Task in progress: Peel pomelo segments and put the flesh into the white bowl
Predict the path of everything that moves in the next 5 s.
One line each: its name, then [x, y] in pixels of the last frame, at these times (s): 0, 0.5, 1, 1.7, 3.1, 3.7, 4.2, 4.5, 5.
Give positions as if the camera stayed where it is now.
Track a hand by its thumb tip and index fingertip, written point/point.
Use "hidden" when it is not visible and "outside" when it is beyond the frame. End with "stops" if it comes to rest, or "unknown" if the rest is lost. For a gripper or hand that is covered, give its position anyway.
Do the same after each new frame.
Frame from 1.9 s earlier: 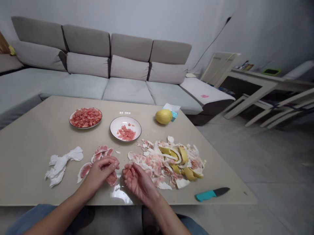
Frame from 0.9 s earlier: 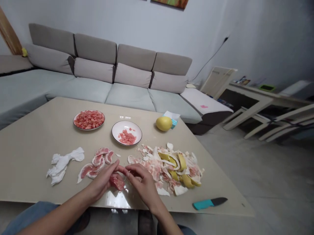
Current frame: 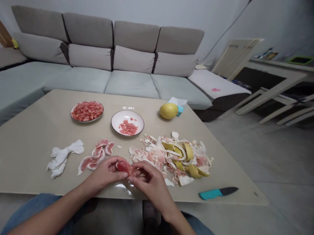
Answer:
pink pomelo segment: [124, 168] [124, 173] [125, 174] [113, 155] [120, 165] [120, 166] [118, 163] [116, 163] [114, 170]
left hand: [128, 174]/[128, 166] [129, 177]/[131, 172] [128, 180]/[131, 173] [116, 156]/[118, 153] [123, 168]/[123, 162] [122, 168]/[122, 163] [120, 163]/[120, 158] [117, 160]/[122, 155] [126, 171]/[126, 168]
right hand: [129, 177]/[130, 169] [129, 174]/[127, 171] [135, 167]/[134, 174] [124, 139]/[123, 140] [122, 174]/[125, 163] [129, 175]/[127, 166] [130, 171]/[129, 164] [138, 164]/[132, 160] [127, 165]/[129, 161]

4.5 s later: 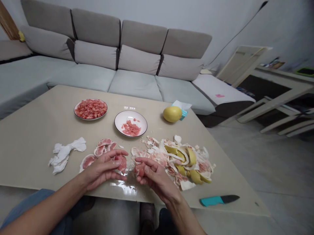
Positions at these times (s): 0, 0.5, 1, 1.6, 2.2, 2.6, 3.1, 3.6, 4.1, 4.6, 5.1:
pink pomelo segment: [121, 163] [118, 170] [115, 168] [116, 168] [116, 165] [115, 168] [116, 167] [115, 168] [116, 169] stops
left hand: [123, 161]/[127, 155] [131, 173]/[130, 169] [128, 169]/[129, 164] [129, 172]/[129, 169] [129, 165]/[127, 162] [125, 167]/[126, 163] [130, 166]/[129, 164] [128, 163]/[127, 162] [129, 168]/[128, 164] [130, 170]/[129, 167] [125, 159]/[125, 158]
right hand: [143, 167]/[136, 161] [132, 166]/[133, 162] [131, 168]/[130, 166] [131, 171]/[131, 171] [132, 167]/[131, 167] [128, 167]/[128, 165] [130, 166]/[129, 167] [139, 163]/[138, 164] [132, 168]/[128, 168] [132, 171]/[130, 174] [138, 165]/[134, 167]

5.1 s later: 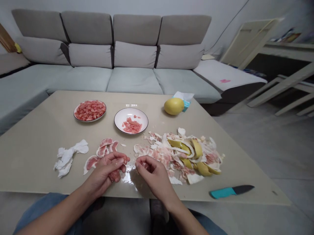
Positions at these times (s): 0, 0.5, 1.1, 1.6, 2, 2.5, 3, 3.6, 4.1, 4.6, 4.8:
left hand: [125, 158]/[124, 157] [126, 161]/[125, 157] [130, 167]/[128, 162] [127, 165]/[127, 160] [124, 159]/[125, 154] [130, 166]/[129, 161] [131, 168]/[129, 165] [129, 165]/[130, 163] [131, 166]/[131, 169] [132, 170]/[131, 174] [132, 171]/[132, 175]
right hand: [138, 163]/[135, 165] [134, 166]/[133, 164] [133, 166]/[133, 173] [136, 171]/[132, 175] [142, 161]/[142, 168] [137, 167]/[132, 164] [134, 171]/[134, 177] [139, 161]/[141, 169] [134, 167]/[131, 165] [136, 171]/[132, 175] [135, 172]/[132, 175]

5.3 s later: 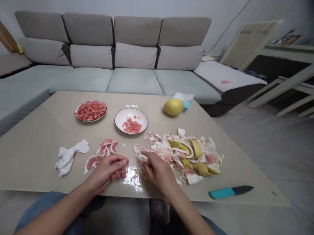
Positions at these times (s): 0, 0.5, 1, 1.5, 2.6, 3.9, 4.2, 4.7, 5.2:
pink pomelo segment: [119, 172] [120, 169] [121, 169] [121, 168] [116, 143] [116, 160] stops
left hand: [127, 160]/[129, 164] [132, 165]/[131, 164] [132, 168]/[132, 168] [130, 165]/[130, 164] [132, 129]/[130, 132] [127, 158]/[129, 148] [129, 154]/[128, 155] [129, 158]/[128, 158] [131, 159]/[129, 160]
right hand: [146, 161]/[143, 162] [128, 171]/[128, 171] [131, 170]/[130, 173] [133, 165]/[131, 173] [145, 123]/[138, 129] [135, 158]/[132, 154] [134, 159]/[130, 154] [134, 160]/[129, 159] [136, 159]/[134, 164]

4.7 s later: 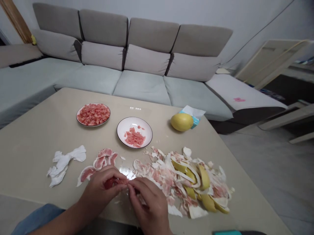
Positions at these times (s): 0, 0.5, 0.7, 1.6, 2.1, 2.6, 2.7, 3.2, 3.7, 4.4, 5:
pink pomelo segment: [111, 183] [113, 183] [112, 181] [112, 183] [114, 186] [112, 191] [112, 190] [109, 186] [109, 182] [110, 186] [111, 190]
left hand: [127, 183]/[127, 182] [130, 186]/[127, 185] [127, 185]/[126, 183] [128, 185]/[127, 184] [126, 188]/[126, 179] [125, 176]/[127, 182] [124, 174]/[126, 183] [121, 171]/[124, 173] [125, 178]/[126, 177] [124, 185]/[130, 183] [123, 173]/[126, 174]
right hand: [132, 187]/[127, 185] [135, 187]/[132, 193] [133, 187]/[128, 184] [130, 185]/[127, 184] [130, 180]/[128, 187] [129, 182]/[127, 189] [129, 182]/[127, 189] [131, 181]/[129, 188] [136, 178]/[133, 180] [133, 186]/[130, 188] [140, 173]/[138, 176]

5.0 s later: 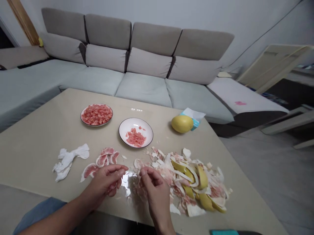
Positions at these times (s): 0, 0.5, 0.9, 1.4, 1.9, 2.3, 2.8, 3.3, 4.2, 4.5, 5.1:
pink pomelo segment: [114, 185] [124, 175] [132, 167] [130, 179] [122, 174] [126, 180] [125, 180] [118, 177] [105, 171] [79, 229] [123, 204]
left hand: [125, 169]/[128, 171] [142, 142]/[139, 134] [145, 169]/[149, 169] [147, 171]/[144, 173] [134, 164]/[134, 163] [141, 170]/[140, 171] [139, 169]/[137, 170] [138, 155]/[136, 158] [107, 162]/[107, 158] [89, 201]/[80, 210] [119, 216]/[124, 198]
right hand: [141, 169]/[139, 173] [149, 165]/[145, 165] [148, 169]/[143, 172] [146, 171]/[143, 176] [147, 175]/[140, 171] [145, 170]/[142, 172] [143, 175]/[139, 178] [146, 174]/[140, 173] [134, 182]/[131, 164] outside/[90, 213] [121, 217]/[125, 195]

